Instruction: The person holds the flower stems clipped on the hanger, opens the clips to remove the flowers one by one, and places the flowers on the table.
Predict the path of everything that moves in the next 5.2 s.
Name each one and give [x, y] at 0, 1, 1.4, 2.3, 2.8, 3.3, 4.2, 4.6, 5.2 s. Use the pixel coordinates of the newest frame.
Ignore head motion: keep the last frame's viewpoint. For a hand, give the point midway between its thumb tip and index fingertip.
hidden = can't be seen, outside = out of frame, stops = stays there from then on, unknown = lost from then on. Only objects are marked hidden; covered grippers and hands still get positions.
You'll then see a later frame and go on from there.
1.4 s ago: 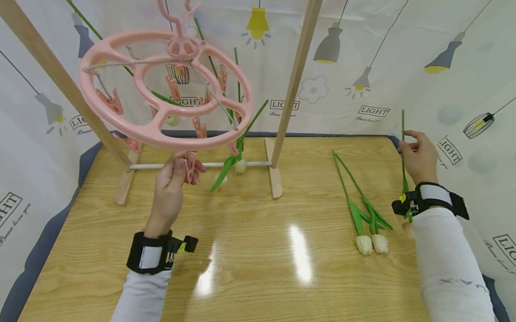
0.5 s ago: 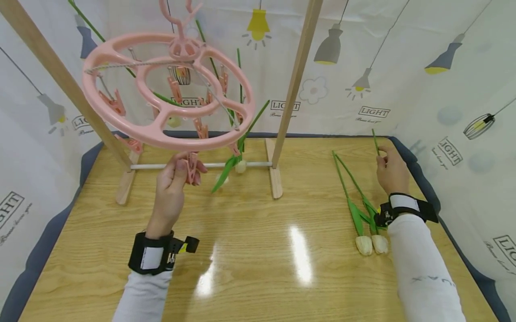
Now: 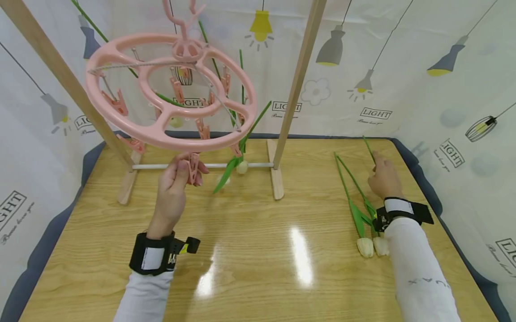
pink tulip: [381, 179] [375, 192] [375, 192] [377, 194] stops
white tulip: [241, 149] [241, 149] [241, 149] [241, 149] [241, 149] [251, 143] [239, 152] [224, 159] [227, 158]
right hand: [370, 162] [359, 179] [358, 179] [335, 157] [278, 138] [252, 140] [238, 152] [233, 161] [242, 154]

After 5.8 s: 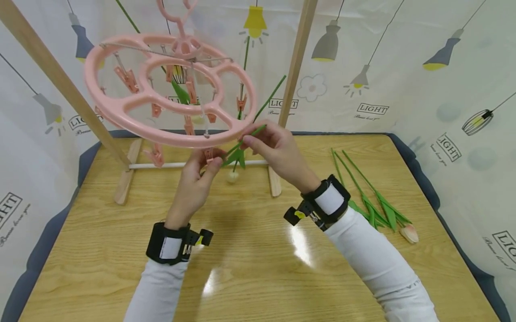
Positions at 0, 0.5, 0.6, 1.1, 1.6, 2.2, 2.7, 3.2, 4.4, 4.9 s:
white tulip: [230, 154] [228, 157] [228, 158] [226, 159] [225, 159] [223, 162] [238, 164] [262, 152] [304, 148] [320, 148]
right hand: [247, 139] [244, 143] [241, 146] [239, 146] [235, 149] [234, 147] [244, 145] [265, 133] [306, 118] [321, 115]

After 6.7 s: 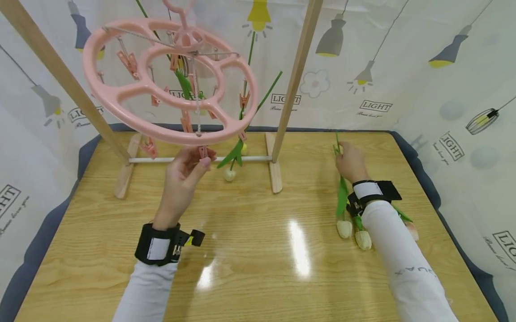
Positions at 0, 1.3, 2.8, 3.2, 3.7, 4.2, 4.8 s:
white tulip: [342, 182] [332, 190] [332, 179] stops
white tulip: [249, 123] [249, 123] [255, 131] [251, 132] [247, 141] [235, 159] [232, 157]
left hand: [214, 154] [212, 154] [209, 153] [210, 150] [221, 153] [242, 169] [237, 169]
right hand: [335, 148] [317, 169] [258, 128] [249, 126] [244, 137] [231, 150] [234, 147]

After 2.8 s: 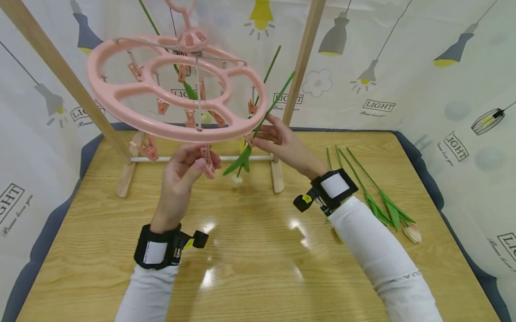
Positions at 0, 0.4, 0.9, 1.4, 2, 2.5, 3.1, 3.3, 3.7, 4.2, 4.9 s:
white tulip: [257, 131] [253, 132] [249, 141] [237, 159] [233, 157] [235, 157] [233, 155] [231, 158] stops
left hand: [211, 153] [212, 150] [223, 153] [244, 169] [239, 169] [233, 160] [229, 146] [229, 149] stops
right hand: [260, 127] [251, 126] [246, 137] [233, 150] [235, 147] [252, 138] [251, 140] [255, 135] [260, 129] [262, 126] [246, 138]

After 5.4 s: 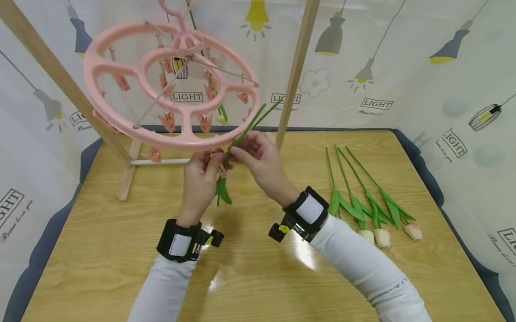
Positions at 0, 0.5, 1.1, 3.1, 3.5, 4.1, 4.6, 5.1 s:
white tulip: [227, 160] [225, 161] [241, 160] [350, 130] [367, 132] [399, 146] [406, 164] [391, 173]
right hand: [237, 147] [237, 145] [252, 141] [360, 97] [372, 99] [399, 113] [396, 135] [379, 148]

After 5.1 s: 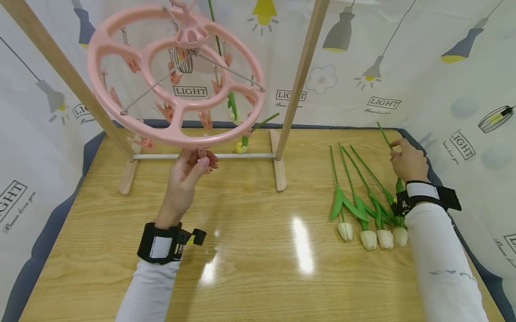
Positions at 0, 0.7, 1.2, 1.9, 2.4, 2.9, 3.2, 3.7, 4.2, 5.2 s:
pink round clip hanger: [177, 76] [176, 75] [176, 75] [177, 76] [177, 78] [180, 84] stops
white tulip: [399, 174] [391, 176] [383, 181] stops
yellow tulip: [254, 129] [254, 129] [254, 129] [254, 129] [254, 129] [254, 129] [254, 129] [259, 145] [261, 148] [239, 159]
left hand: [211, 158] [211, 157] [211, 158] [211, 159] [211, 155] [216, 156] [216, 157] [215, 156] [231, 156] unknown
right hand: [385, 148] [381, 157] [370, 168] [362, 168] [361, 160] [300, 151] [267, 149] [250, 149] [251, 155] [250, 170]

